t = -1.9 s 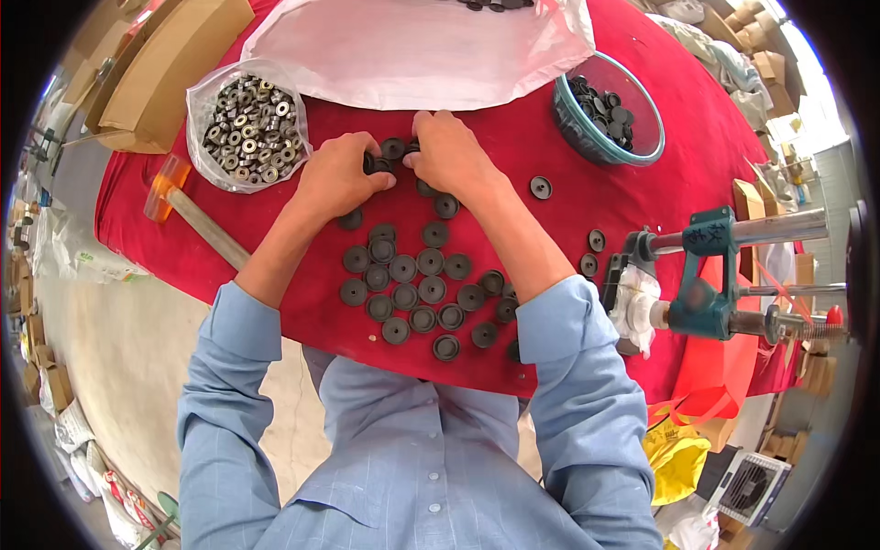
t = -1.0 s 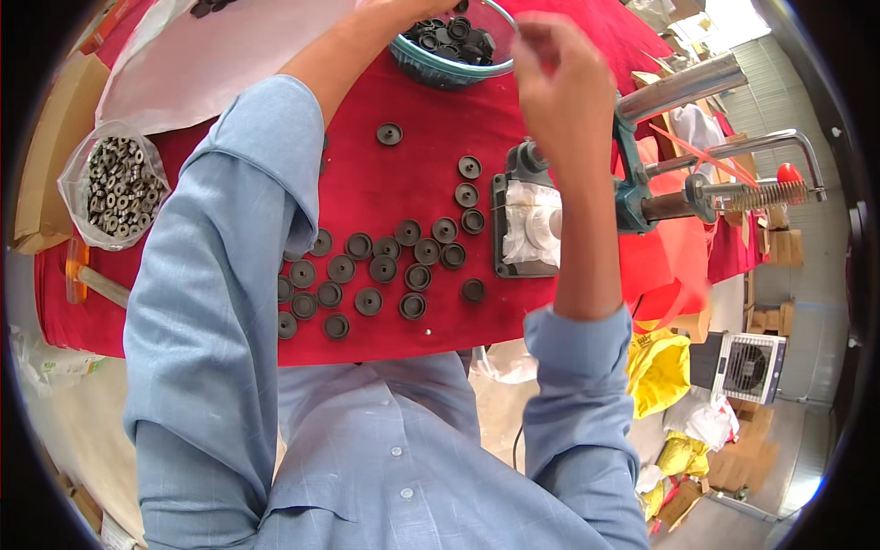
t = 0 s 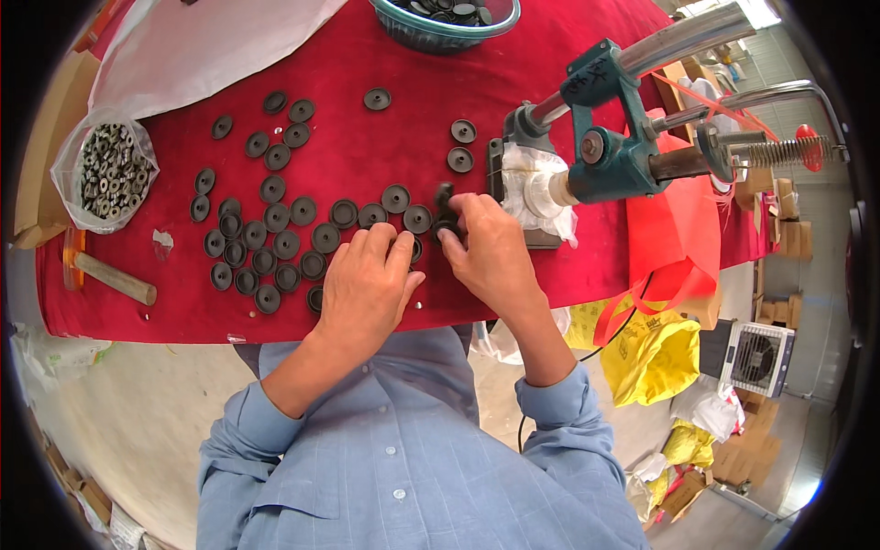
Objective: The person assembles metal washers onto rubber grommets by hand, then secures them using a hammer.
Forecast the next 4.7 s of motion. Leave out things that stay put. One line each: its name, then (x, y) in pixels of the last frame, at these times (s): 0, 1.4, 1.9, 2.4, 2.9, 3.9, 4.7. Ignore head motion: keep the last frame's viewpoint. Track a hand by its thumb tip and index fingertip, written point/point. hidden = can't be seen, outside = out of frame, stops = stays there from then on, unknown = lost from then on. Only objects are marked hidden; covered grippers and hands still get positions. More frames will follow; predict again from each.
handful of black grommets: (448, 220) (449, 283) (447, 294) (406, 248) (429, 123) hidden hidden
handful of black grommets: hidden hidden hidden hidden (190, 179) (177, 233) (229, 271)
left hand: (415, 278)/(409, 240) (425, 295)/(424, 266) (347, 224)/(352, 203) (371, 226)/(372, 210) (233, 175)/(251, 164) (178, 236)/(175, 222) (247, 268)/(235, 241)
right hand: (447, 231)/(454, 205) (440, 289)/(438, 259) (441, 298)/(437, 272) (403, 268)/(387, 218) (443, 117)/(425, 76) (247, 197)/(233, 179) (293, 191)/(277, 171)

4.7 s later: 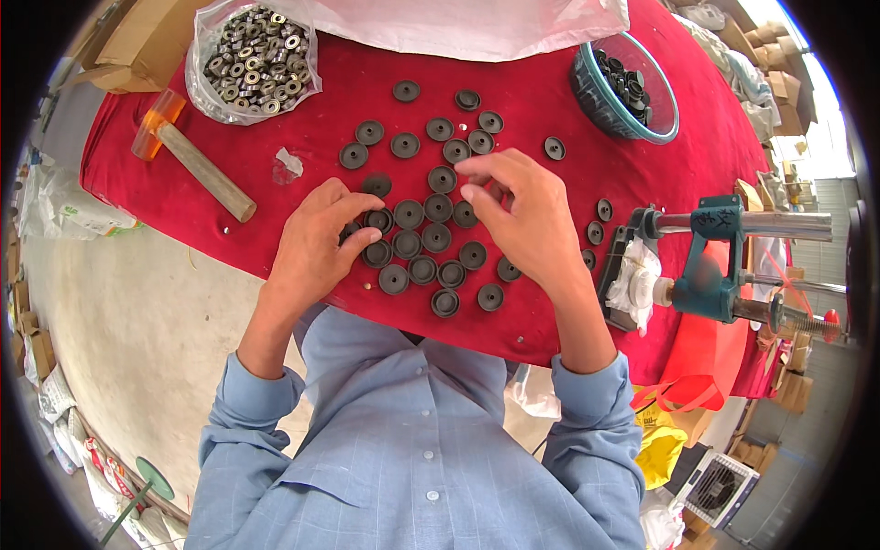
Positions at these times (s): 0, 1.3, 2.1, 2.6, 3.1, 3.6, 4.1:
handful of black grommets: (349, 230) (347, 262) (361, 264) (392, 281) (334, 248) (582, 44) hidden
handful of black grommets: hidden (514, 227) (469, 326) (444, 277) (436, 258) (691, 110) hidden
left hand: (369, 236)/(371, 205) (365, 267)/(371, 239) (379, 256)/(372, 243) (416, 291)/(412, 258) (320, 220)/(354, 221) (606, 31)/(604, 41) (466, 43)/(470, 56)
right hand: (467, 193)/(461, 167) (510, 224)/(509, 205) (451, 329)/(459, 307) (444, 294)/(454, 266) (435, 278)/(444, 263) (685, 88)/(689, 91) (470, 102)/(478, 78)

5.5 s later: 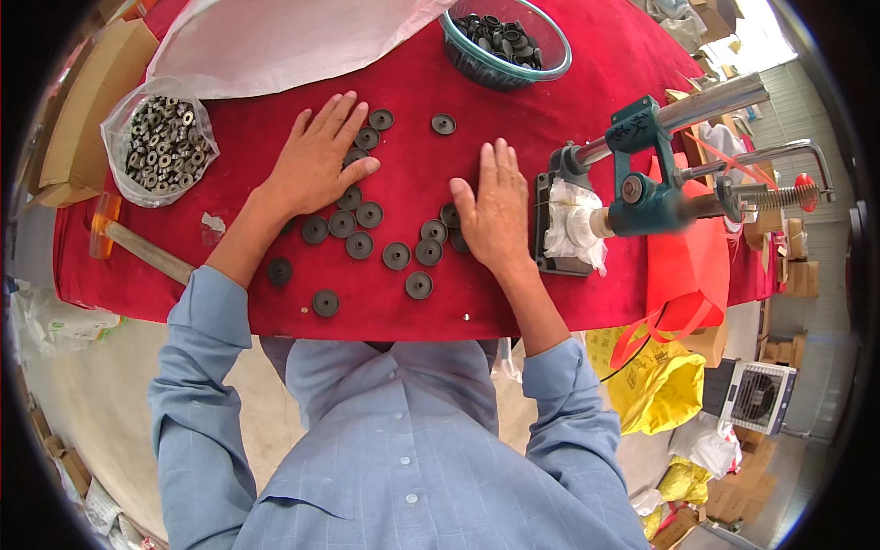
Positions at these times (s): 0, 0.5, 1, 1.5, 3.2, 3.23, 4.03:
black round grommet: (443, 124) (411, 146) hidden hidden hidden hidden hidden
black round grommet: (325, 302) (325, 302) (348, 275) (353, 253) stops
black round grommet: (279, 271) (279, 271) (303, 244) (327, 220) (327, 235) (327, 234) (337, 231)
left hand: (368, 162)/(361, 104) (279, 202)/(269, 146) (357, 285)/(312, 205) (356, 271)/(336, 205) (335, 274)/(322, 233) (335, 274)/(322, 234) (318, 247)/(299, 208)
right hand: (453, 183)/(490, 145) (418, 152)/(428, 106) (442, 232)/(462, 167) (413, 265)/(445, 194) (450, 258)/(445, 229) (450, 258)/(447, 228) (445, 127)/(452, 101)

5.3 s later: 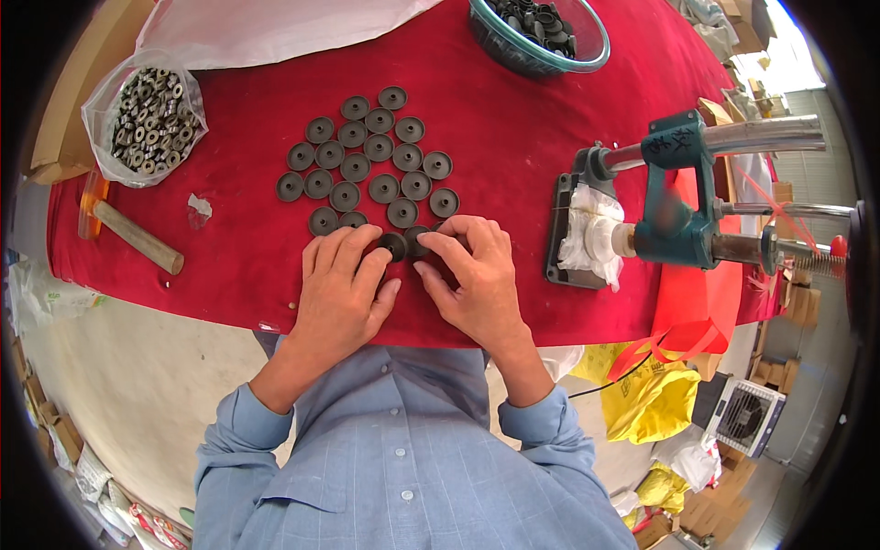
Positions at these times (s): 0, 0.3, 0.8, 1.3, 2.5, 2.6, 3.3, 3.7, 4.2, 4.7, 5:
handful of metal washers: hidden hidden hidden hidden hidden hidden hidden hidden (150, 90) (265, 224) (297, 273)
left hand: (387, 284)/(387, 251) (380, 283)/(378, 250) (379, 274)/(364, 244) (329, 221)/(297, 168) (162, 127)/(152, 115) (164, 121)/(150, 110) (197, 77)/(171, 69) (186, 74)/(168, 71) (167, 55)/(180, 64) (246, 172)/(260, 173) (277, 219)/(295, 227)
right hand: (427, 263)/(428, 242) (438, 258)/(440, 235) (443, 256)/(452, 221) (449, 252)/(464, 218) (354, 140)/(361, 89) (350, 143)/(356, 93) (465, 158)/(464, 139) (494, 149)/(491, 136) (493, 151)/(489, 139) (452, 262)/(460, 243) (441, 260)/(456, 236)

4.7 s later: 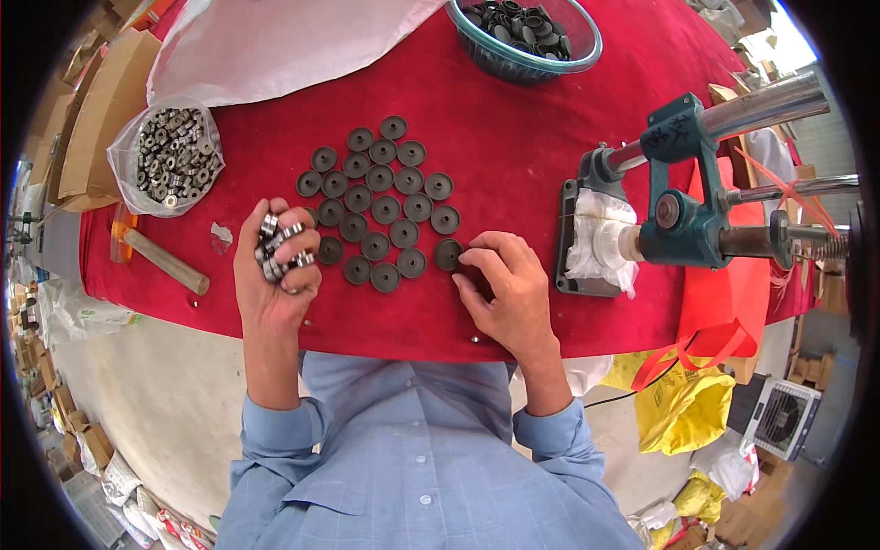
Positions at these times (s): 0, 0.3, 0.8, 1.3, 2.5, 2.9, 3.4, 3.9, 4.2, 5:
handful of metal washers: (279, 249) (310, 293) (348, 332) (368, 335) (344, 301) (337, 301) (338, 309) (338, 309) (347, 309) (348, 275)
metal washer: hidden hidden hidden hidden (456, 281) (467, 271) (441, 271) hidden hidden hidden
black round grommet: (467, 272) (467, 275) (465, 279) (447, 273) (432, 272) stops
left hand: (259, 203)/(270, 203) (290, 244)/(304, 251) (334, 285)/(350, 296) (354, 286)/(370, 298) (324, 257)/(341, 254) (321, 255)/(332, 252) (323, 266)/(333, 263) (324, 265)/(334, 265) (330, 265)/(342, 265) (330, 231)/(351, 226)
right hand: (461, 277)/(466, 258) (450, 275)/(461, 252) (465, 294)/(474, 274) (449, 302)/(456, 276) (457, 286)/(454, 263) (464, 273)/(467, 257) (446, 276)/(446, 264) (448, 299)/(441, 272) (457, 302)/(442, 274) (390, 282)/(391, 255)

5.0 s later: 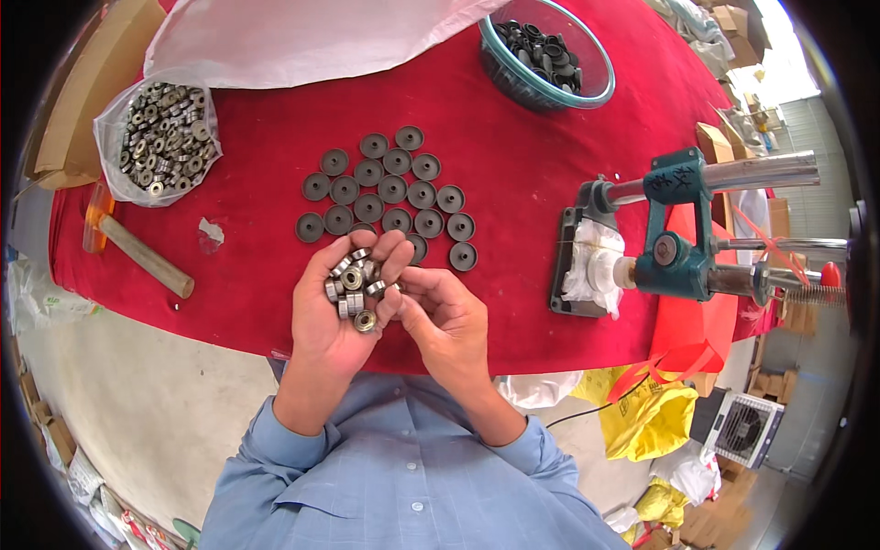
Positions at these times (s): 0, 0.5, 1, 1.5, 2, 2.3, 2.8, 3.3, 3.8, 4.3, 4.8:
handful of metal washers: (353, 287) (326, 298) (304, 313) (313, 317) (316, 314) (321, 309) (323, 313) (316, 316) (317, 317) (315, 318) hidden
metal washer: (399, 286) (474, 255) (464, 258) (454, 261) stops
metal washer: hidden hidden hidden hidden hidden hidden (347, 338) (391, 295) stops
metal washer: hidden hidden hidden hidden hidden hidden hidden hidden hidden (348, 331) (414, 279)
left hand: (336, 239)/(361, 237) (310, 250)/(328, 248) (295, 271)/(310, 275) (301, 273)/(321, 278) (303, 269)/(324, 274) (303, 263)/(325, 269) (292, 280)/(315, 280) (286, 283)/(304, 283) stops
right hand: (396, 296)/(397, 268) (481, 261)/(482, 246) (469, 272)/(466, 252) (466, 286)/(457, 262) (462, 290)/(456, 265) (478, 282)/(470, 253) (349, 351)/(351, 330) (393, 306)/(392, 292) (402, 322)/(393, 295) (347, 341)/(343, 319) (416, 292)/(417, 278)

